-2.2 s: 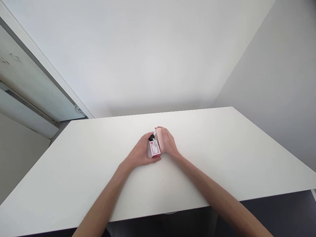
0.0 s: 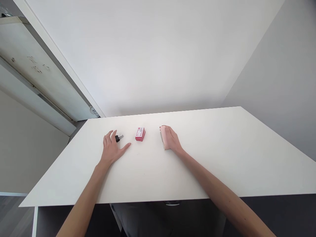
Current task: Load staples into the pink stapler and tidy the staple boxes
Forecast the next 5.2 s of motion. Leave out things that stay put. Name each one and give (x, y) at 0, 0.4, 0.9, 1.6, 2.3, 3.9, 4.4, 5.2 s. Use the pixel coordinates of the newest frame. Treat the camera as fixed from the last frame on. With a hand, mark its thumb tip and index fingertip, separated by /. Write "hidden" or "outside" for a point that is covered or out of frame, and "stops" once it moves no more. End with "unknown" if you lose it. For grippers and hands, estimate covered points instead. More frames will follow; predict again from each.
pink stapler: (164, 137) (165, 137) (164, 137) (165, 137) (165, 138) (154, 140) stops
red and white staple box: (140, 132) (140, 133) (131, 131) (122, 134) (114, 139) stops
red and white staple box: (140, 138) (140, 138) (133, 134) (120, 139) stops
red and white staple box: (140, 140) (140, 140) (140, 140) (140, 140) (132, 133) (128, 136) stops
left hand: (129, 143)/(117, 131) (145, 141)/(137, 130) (134, 135)/(127, 129) (124, 136)/(120, 132) (136, 140)/(136, 135) (152, 145)/(151, 144) (153, 148)/(155, 147) (152, 147)/(154, 147)

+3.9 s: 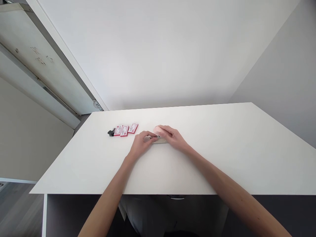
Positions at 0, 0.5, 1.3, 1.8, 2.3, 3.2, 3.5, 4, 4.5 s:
left hand: (157, 138)/(156, 138) (158, 141)/(161, 140) (157, 140)/(159, 140) (159, 141)/(161, 141) (160, 141)/(161, 142) (157, 143)/(161, 143) (158, 143)/(161, 143) (158, 142)/(162, 142) (159, 142)/(163, 140)

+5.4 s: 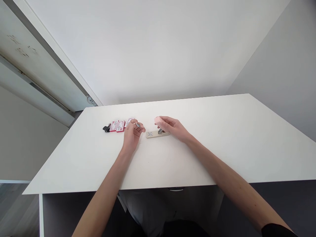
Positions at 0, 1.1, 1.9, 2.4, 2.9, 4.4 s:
pink stapler: (160, 127) (159, 126) (160, 126) (161, 126) (158, 128) (152, 127)
silver strip of staples: (137, 124) (138, 124) (155, 128) (164, 119) (160, 118) (158, 121)
left hand: (139, 126)/(136, 125) (140, 124)/(138, 125) (155, 128)/(152, 123) (152, 124)/(152, 126) (162, 137)/(152, 120) (157, 134)/(149, 119)
right hand: (161, 121)/(155, 120) (158, 125)/(155, 120) (154, 131)/(152, 128) (165, 116)/(162, 118) (162, 118)/(160, 120) (160, 120)/(157, 122)

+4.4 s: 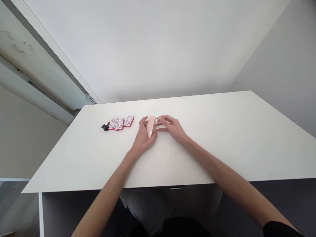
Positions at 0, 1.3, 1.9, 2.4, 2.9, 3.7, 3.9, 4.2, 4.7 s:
pink stapler: (151, 126) (135, 122) stops
red and white staple box: (119, 124) (119, 125) (120, 135) (132, 144) (131, 143) (131, 147) (131, 149) (128, 145) (137, 147)
silver strip of staples: (157, 119) (158, 120) (159, 121) (156, 124) (156, 124) (156, 125) (156, 124) (151, 132) (148, 140)
left hand: (157, 132)/(148, 117) (137, 130)/(124, 123) (123, 139)/(115, 131) (129, 138)/(124, 135) (137, 141)/(130, 137) (136, 141)/(130, 141) (133, 140)/(127, 142) (124, 137)/(123, 139) (134, 139)/(132, 143)
right hand: (160, 118)/(157, 121) (160, 121)/(157, 123) (161, 122)/(158, 123) (158, 124)/(156, 126) (158, 124)/(155, 126) (157, 125)/(155, 127) (157, 125)/(155, 127) (153, 134)/(149, 134) (149, 143)/(145, 142)

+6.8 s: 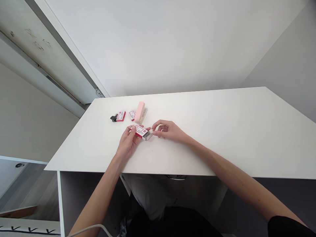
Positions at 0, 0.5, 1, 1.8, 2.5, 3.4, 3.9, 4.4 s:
red and white staple box: (142, 132) (142, 133) (146, 134) (146, 135) (134, 127) (119, 128) stops
left hand: (135, 125)/(137, 129) (136, 126)/(141, 127) (140, 126)/(143, 126) (146, 131)/(148, 126) (142, 131)/(129, 122) (138, 134)/(138, 132) (140, 138)/(145, 140) (140, 140)/(143, 143)
right hand: (152, 134)/(153, 131) (152, 141)/(154, 136) (152, 141)/(153, 135) (152, 136)/(153, 132) (153, 129)/(155, 130) (154, 129)/(155, 130) (158, 121)/(162, 126) (162, 127)/(172, 127)

